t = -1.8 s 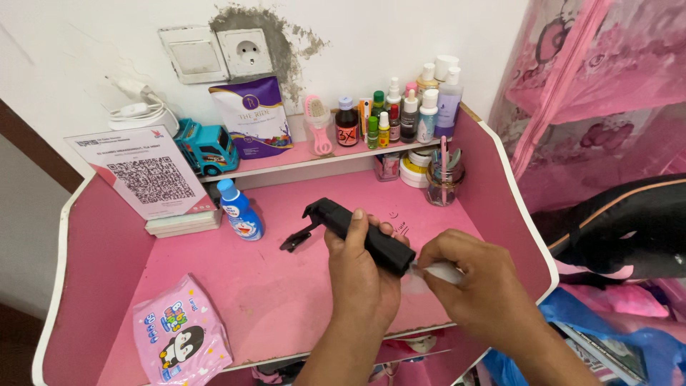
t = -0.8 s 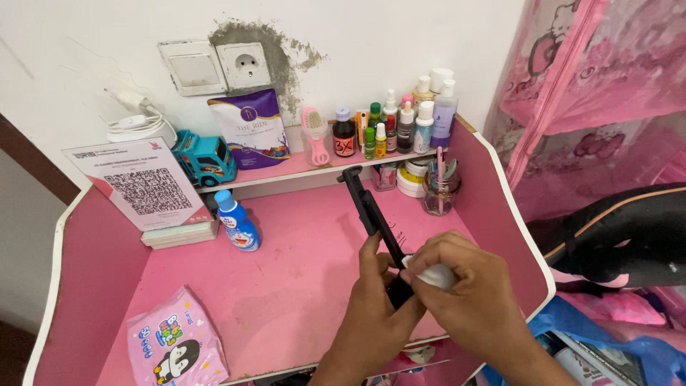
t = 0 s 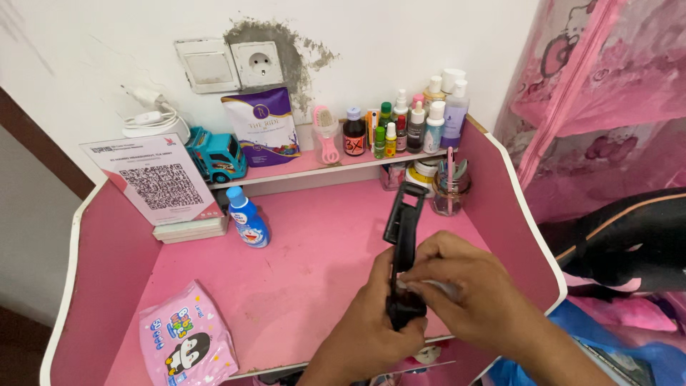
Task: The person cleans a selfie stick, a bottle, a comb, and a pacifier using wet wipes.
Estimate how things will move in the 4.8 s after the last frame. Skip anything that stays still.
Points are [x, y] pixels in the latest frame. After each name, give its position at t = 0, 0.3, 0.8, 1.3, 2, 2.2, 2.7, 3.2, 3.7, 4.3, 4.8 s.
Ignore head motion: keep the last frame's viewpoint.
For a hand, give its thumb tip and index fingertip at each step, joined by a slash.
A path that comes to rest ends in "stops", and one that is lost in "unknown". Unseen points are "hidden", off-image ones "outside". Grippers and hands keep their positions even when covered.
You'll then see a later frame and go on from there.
black folding selfie stick: [403, 292] [415, 304] [410, 296] [411, 299] [421, 294] [419, 298] [408, 301] [398, 296] [404, 300] [385, 291] [386, 297]
white wet wipe: [434, 287] [448, 230] [431, 295] [445, 246] [458, 199] [434, 225] [461, 212] [442, 234] [435, 228] [400, 276] [392, 279]
left hand: [421, 324]/[410, 251] [433, 338]/[432, 263] [424, 337]/[425, 255] [448, 334]/[426, 252] [440, 326]/[413, 255] [435, 322]/[410, 248] [437, 325]/[422, 249] [389, 275]/[422, 247] [382, 260]/[417, 242] [361, 254]/[407, 252] [356, 248]/[397, 255]
right hand: [416, 291]/[406, 279] [433, 227]/[439, 213] [410, 298]/[412, 289] [444, 251]/[442, 239] [454, 220]/[451, 206] [427, 263]/[415, 243] [454, 227]/[451, 207] [441, 245]/[435, 234] [439, 240]/[432, 228] [412, 298]/[396, 282] [403, 304]/[386, 290]

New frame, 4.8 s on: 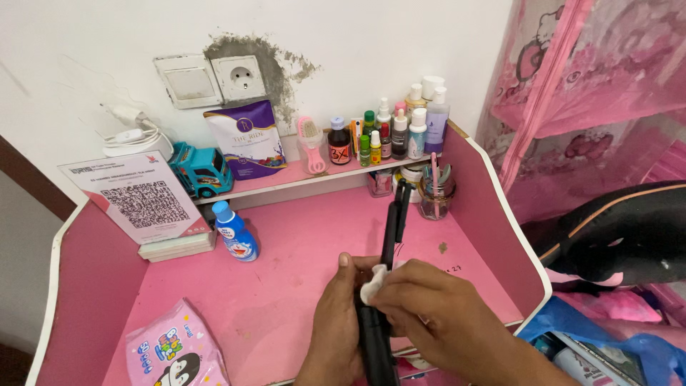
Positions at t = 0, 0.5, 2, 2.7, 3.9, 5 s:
black folding selfie stick: [372, 302] [390, 299] [400, 302] [406, 302] [386, 301] [369, 290]
white wet wipe: [375, 285] [415, 249] [425, 230] [468, 259] [402, 220] [369, 249]
left hand: [340, 256]/[382, 260] [389, 284]/[406, 270] [390, 290]/[404, 254] [396, 301]/[414, 264] [376, 286]/[392, 245] [353, 256]/[364, 228]
right hand: [387, 309]/[369, 296] [425, 248]/[416, 236] [430, 234]/[426, 225] [439, 212]/[421, 219] [406, 271]/[390, 231] [391, 293]/[365, 274]

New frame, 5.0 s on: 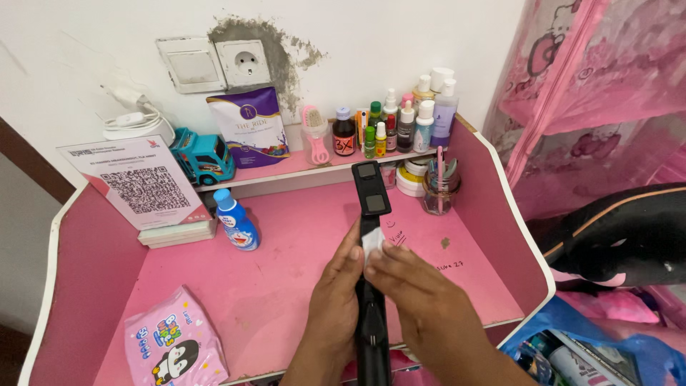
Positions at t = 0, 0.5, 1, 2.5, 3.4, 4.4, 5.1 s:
black folding selfie stick: [371, 284] [344, 275] [371, 257] [277, 272] [282, 246] [273, 196] [250, 199]
white wet wipe: [373, 242] [368, 314] [416, 323] [305, 300] [350, 254] hidden hidden
left hand: [356, 249]/[367, 221] [322, 231]/[339, 222] [327, 245]/[310, 217] [274, 298]/[265, 265] [270, 267]/[264, 239] [292, 217]/[268, 202] [287, 218]/[253, 200]
right hand: [394, 288]/[369, 267] [399, 335]/[366, 321] [387, 295]/[374, 280] [285, 278]/[267, 272] [345, 217]/[335, 213] [301, 193]/[304, 189] [282, 198]/[279, 196]

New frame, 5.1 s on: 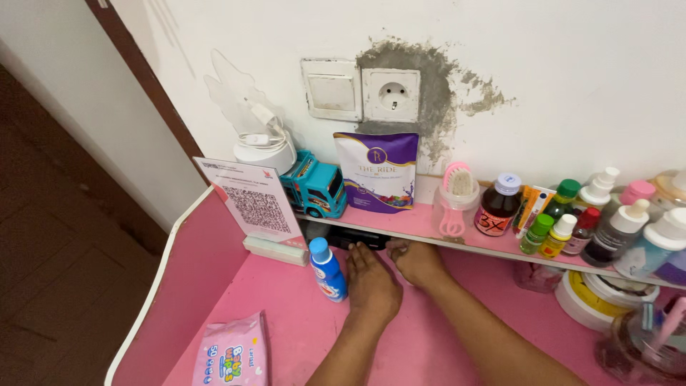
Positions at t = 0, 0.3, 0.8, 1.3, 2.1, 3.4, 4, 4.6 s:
white wet wipe: hidden [412, 290] [498, 344] hidden outside hidden outside outside
left hand: [388, 280]/[358, 244] [397, 279]/[363, 244] [476, 335]/[483, 334] outside outside unknown
right hand: [391, 250]/[388, 245] [402, 265]/[403, 260] [499, 341]/[496, 300] unknown

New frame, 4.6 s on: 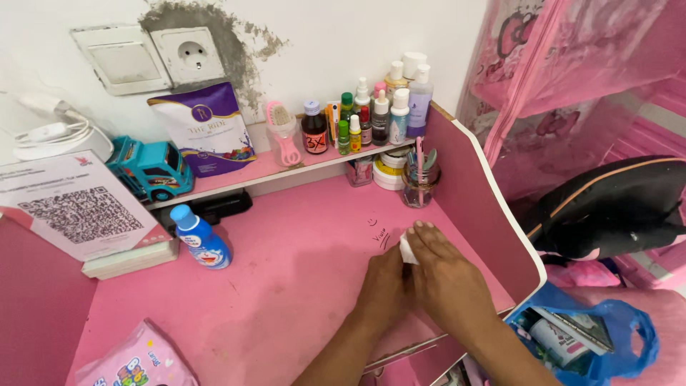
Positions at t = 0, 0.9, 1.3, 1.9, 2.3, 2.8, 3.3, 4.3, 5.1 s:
white wet wipe: [407, 250] [412, 237] [403, 234] [392, 229] [389, 230] [399, 233] [408, 225] [416, 249] [426, 226]
small brown bottle with yellow label and white cap: [407, 270] [412, 266] [408, 263] [393, 261] [388, 264] [397, 255] [406, 248] [410, 263] [417, 254]
left hand: [413, 264]/[414, 253] [418, 268]/[421, 252] [414, 269]/[413, 253] [401, 252]/[396, 230] [402, 247]/[409, 230] [404, 261]/[405, 237] [409, 259]/[403, 233] [421, 264]/[418, 240] [428, 269]/[410, 233]
right hand: [420, 264]/[414, 232] [422, 254]/[415, 226] [412, 247]/[405, 225] [401, 249]/[396, 221] [398, 259]/[391, 229] [410, 248]/[403, 222] [424, 237]/[417, 223] [414, 252]/[408, 239] [428, 224]/[435, 223]

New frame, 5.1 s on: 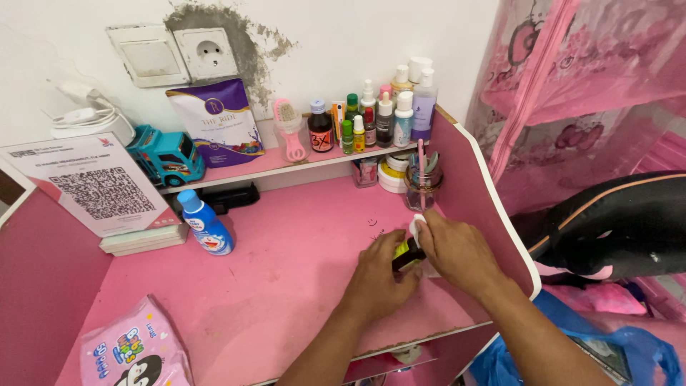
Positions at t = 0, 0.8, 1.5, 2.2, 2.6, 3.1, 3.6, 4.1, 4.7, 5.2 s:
white wet wipe: [418, 228] [427, 238] [447, 216] [387, 237] [391, 217] [387, 219] [392, 222] [378, 213] [367, 234] [361, 240]
small brown bottle with yellow label and white cap: [406, 254] [414, 253] [406, 238] [391, 242] [375, 258] [377, 240] [376, 243] [367, 241] [358, 228] [364, 232]
left hand: [416, 270]/[401, 234] [419, 263]/[409, 230] [409, 254]/[402, 244] [378, 247]/[389, 221] [368, 239]/[388, 221] [365, 228]/[384, 223] [363, 225]/[384, 231] [355, 226]/[374, 224] [347, 223]/[365, 224] [350, 227]/[366, 220]
right hand: [419, 226]/[428, 226] [425, 220]/[432, 223] [458, 197]/[453, 207] [401, 231]/[404, 211] [381, 252]/[376, 225] [381, 245]/[376, 232] [384, 258]/[382, 232] [372, 270]/[372, 223] [360, 283]/[361, 247] [359, 281]/[358, 254]

